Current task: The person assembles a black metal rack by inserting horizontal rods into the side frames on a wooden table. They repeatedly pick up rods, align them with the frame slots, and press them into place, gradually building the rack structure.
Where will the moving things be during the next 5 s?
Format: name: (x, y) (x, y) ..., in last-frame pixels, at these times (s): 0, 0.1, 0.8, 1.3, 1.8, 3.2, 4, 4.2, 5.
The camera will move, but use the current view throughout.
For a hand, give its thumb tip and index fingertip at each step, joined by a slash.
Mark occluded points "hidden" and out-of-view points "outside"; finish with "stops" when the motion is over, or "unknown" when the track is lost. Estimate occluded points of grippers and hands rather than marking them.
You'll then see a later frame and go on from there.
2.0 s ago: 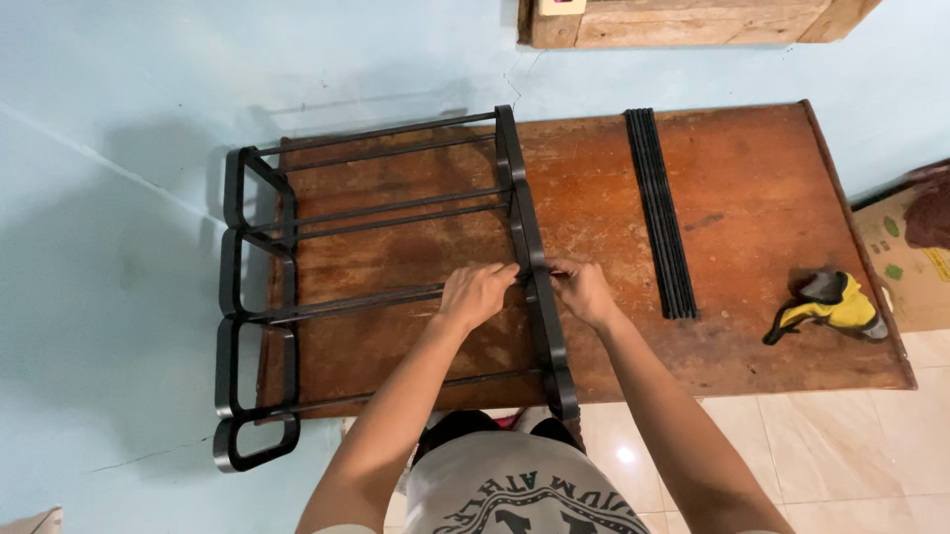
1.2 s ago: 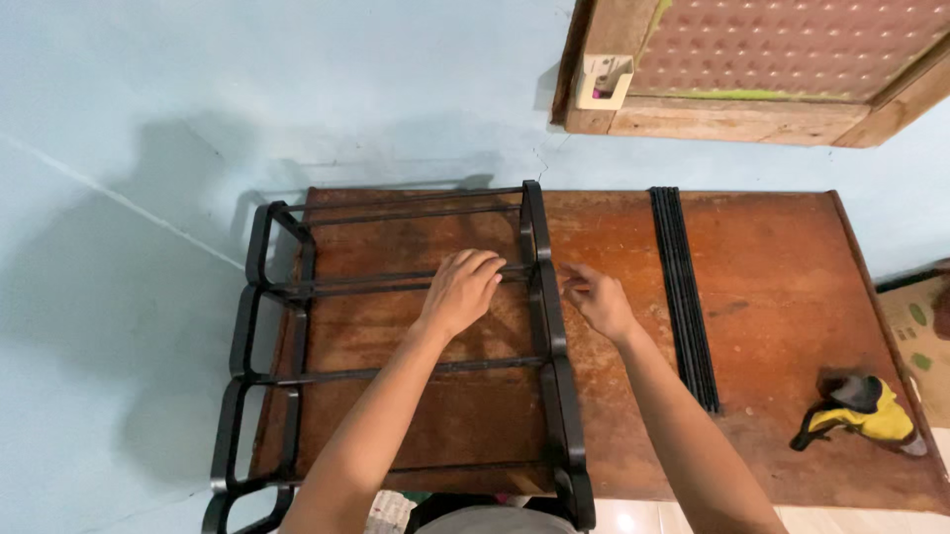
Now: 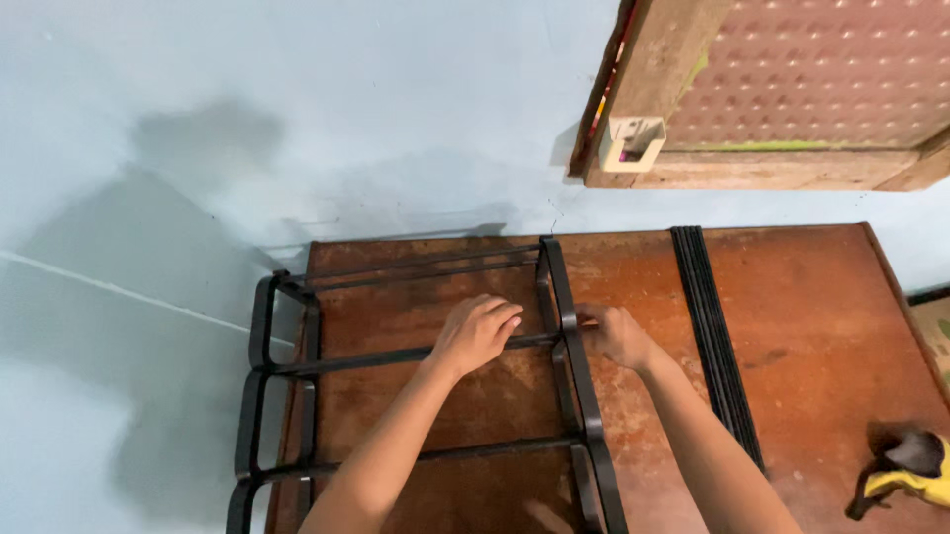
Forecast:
black metal rack: (426, 412) (426, 412) (411, 359) (410, 373) (414, 407) (418, 442) (427, 453) (429, 448) (431, 465)
left hand: (516, 318)/(517, 310) (503, 303)/(504, 294) (487, 261)/(492, 253) (495, 261)/(500, 249) (518, 347)/(520, 336) (537, 454)/(548, 442) outside outside outside/(530, 533)
right hand: (577, 334)/(571, 313) (578, 315)/(568, 293) (557, 261)/(543, 236) (568, 273)/(559, 250) (566, 326)/(569, 297) (586, 470)/(586, 440) outside/(612, 532) outside outside

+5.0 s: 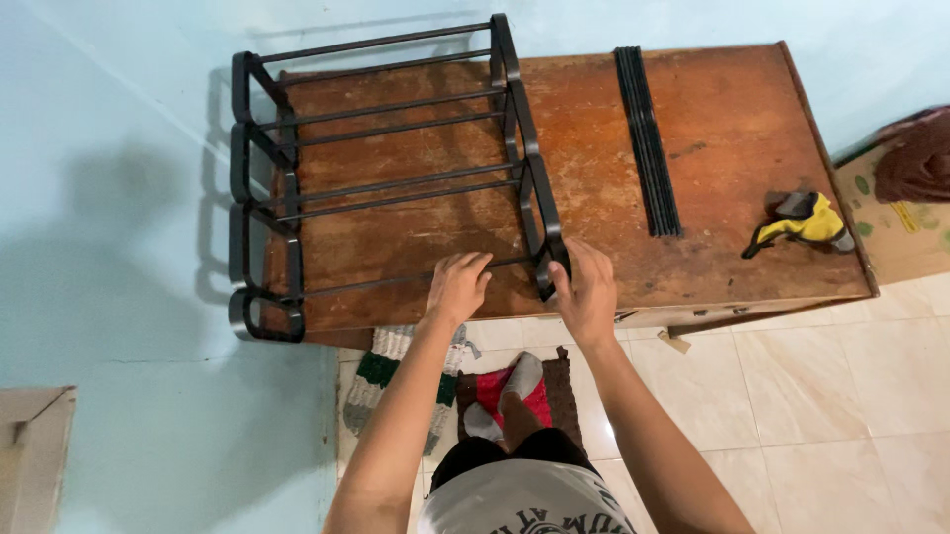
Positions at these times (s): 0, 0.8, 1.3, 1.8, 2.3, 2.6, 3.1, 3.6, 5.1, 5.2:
black metal rack: (398, 172) (410, 177) (404, 178) (416, 163) (412, 164) (405, 169) (401, 167) (415, 166) stops
left hand: (487, 273)/(488, 256) (314, 342)/(313, 329) (265, 304)/(260, 291) (268, 280)/(266, 262) (267, 273)/(268, 255) (266, 275)/(263, 258) (309, 283)/(315, 268) (477, 281)/(485, 269) (518, 273)/(529, 264) (523, 271)/(534, 262)
right hand: (555, 263)/(571, 239) (372, 304)/(362, 289) (311, 304)/(314, 295) (333, 298)/(333, 284) (326, 295)/(323, 282) (313, 294)/(311, 277) (403, 279)/(411, 271) (549, 317)/(543, 317) (562, 291)/(554, 271) (554, 283)/(556, 274)

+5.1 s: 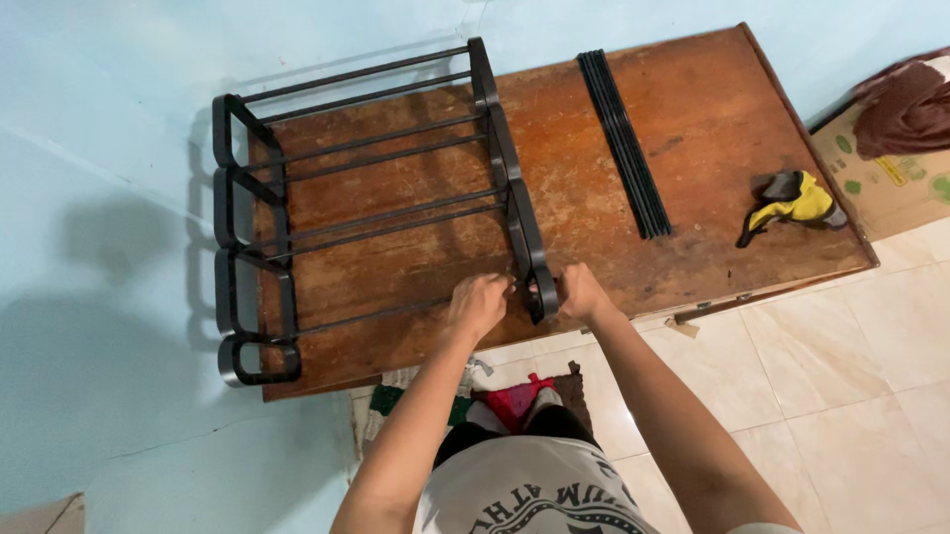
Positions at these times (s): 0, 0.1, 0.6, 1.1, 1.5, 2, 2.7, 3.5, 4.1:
black metal rod: hidden hidden hidden hidden (638, 128) (632, 134) (678, 155) (612, 332) (566, 382)
left hand: (501, 294)/(510, 283) (505, 291)/(514, 281) (565, 247)/(573, 234) (660, 201)/(663, 192) (643, 203)/(644, 198) (635, 204)/(635, 199) (703, 162)/(702, 164) (538, 324)/(543, 313) (413, 443)/(393, 419)
right hand: (547, 304)/(536, 285) (538, 298)/(538, 288) (619, 270)/(617, 257) (669, 217)/(665, 203) (654, 197)/(657, 172) (653, 204)/(646, 202) (727, 217)/(711, 224) (658, 333)/(657, 340) (533, 410)/(522, 392)

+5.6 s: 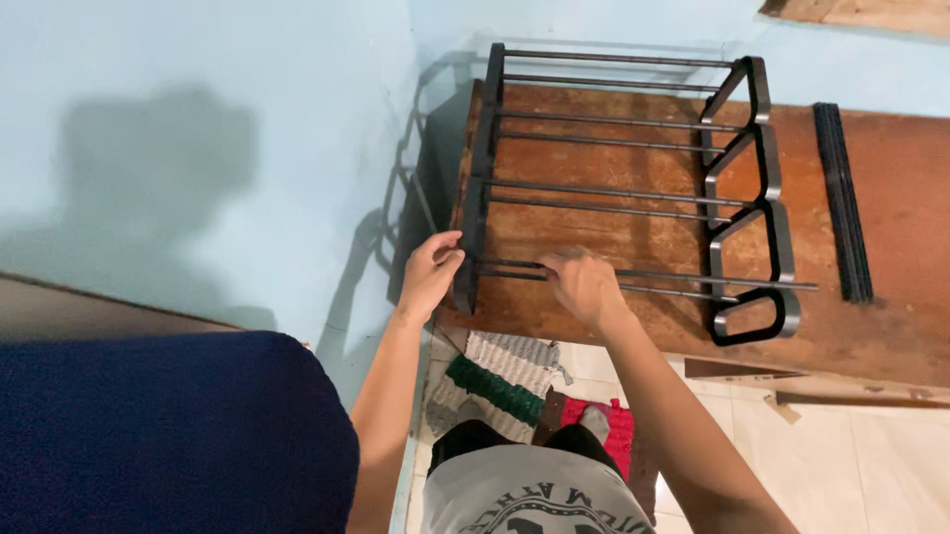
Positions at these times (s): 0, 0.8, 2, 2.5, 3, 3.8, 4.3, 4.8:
black metal rack: (617, 181) (631, 177) (628, 181) (628, 179) (635, 186) (607, 192) (600, 186) (593, 188)
black metal rod: (646, 274) (645, 267) (639, 270) (639, 270) (645, 274) (608, 280) (602, 276) (598, 277)
left hand: (461, 252)/(458, 234) (486, 263)/(482, 233) (485, 263)/(483, 231) (486, 262)/(486, 231) (487, 257)/(492, 231) (731, 292)/(745, 273) (739, 290)/(759, 282) (741, 292)/(753, 285)
right hand: (550, 273)/(543, 261) (531, 272)/(527, 261) (530, 278)/(516, 259) (530, 278)/(518, 258) (527, 279)/(524, 263) (799, 300)/(803, 284) (757, 308)/(756, 284) (764, 306)/(767, 282)

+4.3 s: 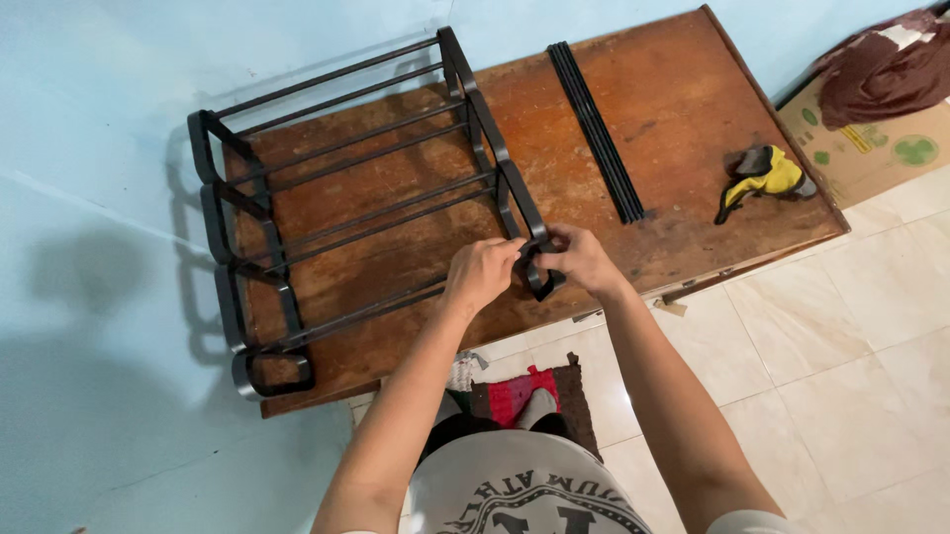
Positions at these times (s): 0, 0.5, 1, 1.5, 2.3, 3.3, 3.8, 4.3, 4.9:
left hand: (511, 254)/(525, 239) (513, 255)/(522, 244) (512, 259)/(521, 246) (507, 259)/(522, 245) (504, 255)/(518, 241) (508, 261)/(515, 250) stops
right hand: (538, 260)/(536, 235) (541, 255)/(542, 230) (544, 256)/(543, 230) (546, 257)/(545, 234) (546, 263)/(538, 238) (545, 244)/(538, 236) (554, 244)/(540, 238) (550, 266)/(542, 239) (552, 255)/(545, 240)

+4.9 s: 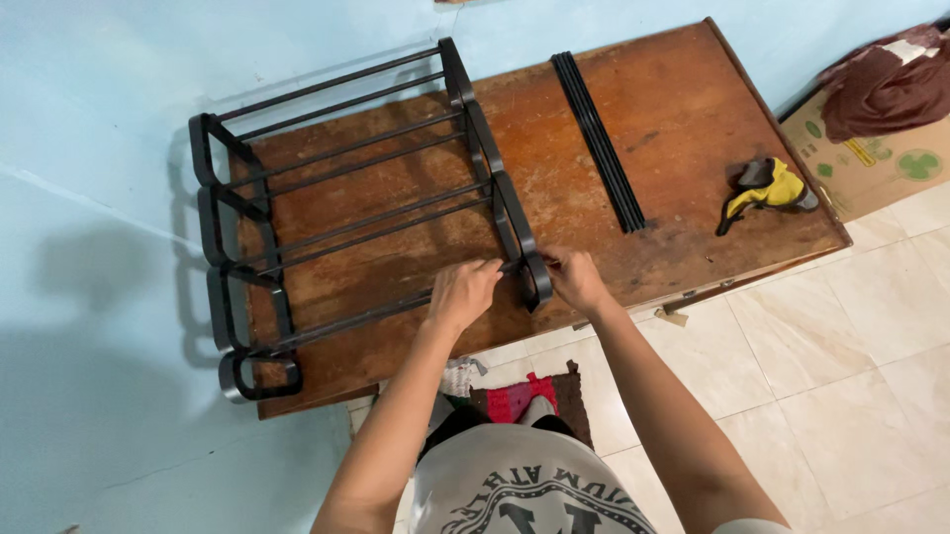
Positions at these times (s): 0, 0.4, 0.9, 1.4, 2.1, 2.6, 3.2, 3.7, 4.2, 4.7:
black metal rack: (368, 215) (368, 213) (360, 211) (366, 205) (353, 224) (338, 222) (352, 217) (367, 207) stops
black metal rod: (380, 310) (381, 307) (377, 307) (387, 300) (391, 305) (390, 295) (394, 296) stops
left hand: (497, 275)/(499, 263) (497, 271)/(499, 260) (479, 272)/(479, 262) (475, 274)/(472, 250) (244, 372)/(224, 353) (247, 359)/(233, 342) (313, 339)/(312, 312) (340, 311)/(350, 294) (319, 324)/(331, 303) (364, 340)/(365, 314)
right hand: (541, 265)/(535, 250) (538, 266)/(529, 248) (529, 257)/(530, 250) (535, 247)/(532, 238) (366, 332)/(353, 310) (302, 335)/(285, 327) (356, 320)/(346, 302) (427, 289)/(411, 275) (440, 285)/(431, 268) (431, 319)/(418, 292)

